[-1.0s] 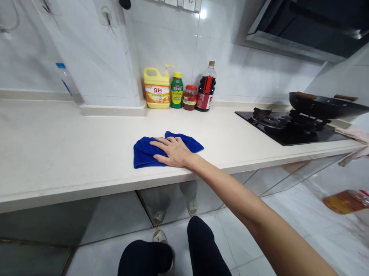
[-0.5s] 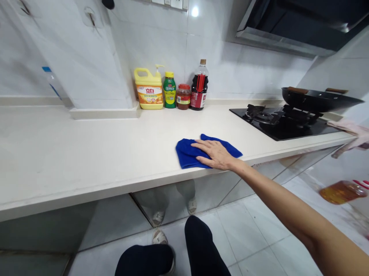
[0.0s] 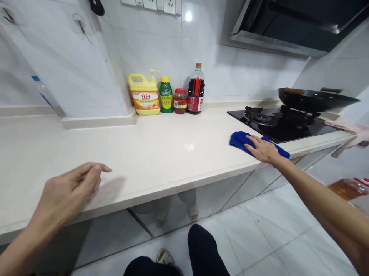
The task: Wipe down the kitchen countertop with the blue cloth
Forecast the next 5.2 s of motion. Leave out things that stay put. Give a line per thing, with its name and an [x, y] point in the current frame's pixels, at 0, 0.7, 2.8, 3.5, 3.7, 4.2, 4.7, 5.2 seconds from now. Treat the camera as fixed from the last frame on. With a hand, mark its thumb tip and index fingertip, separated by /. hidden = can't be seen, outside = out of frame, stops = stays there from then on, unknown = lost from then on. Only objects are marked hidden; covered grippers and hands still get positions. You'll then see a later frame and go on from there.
blue cloth: [257, 146] [216, 137] [254, 138] [162, 132] [142, 139] [133, 153] [129, 156] [120, 153]
left hand: [99, 169]/[107, 175] [104, 159]/[105, 164] unknown
right hand: [244, 144]/[245, 136] [199, 132]/[208, 128] [239, 132]/[245, 129] [146, 131]/[155, 124] [123, 142]/[132, 131] [162, 132]/[158, 133] [149, 144]/[150, 146] [166, 138]/[164, 137]

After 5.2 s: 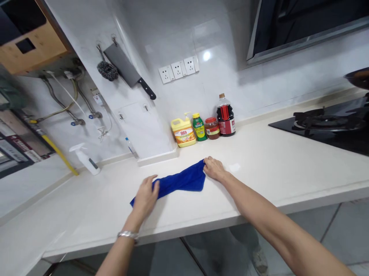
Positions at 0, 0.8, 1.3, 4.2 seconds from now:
blue cloth: [172, 182] [166, 174] [143, 175] hidden
left hand: [159, 183]/[158, 178] [169, 170]/[169, 165] [149, 170]/[147, 168] unknown

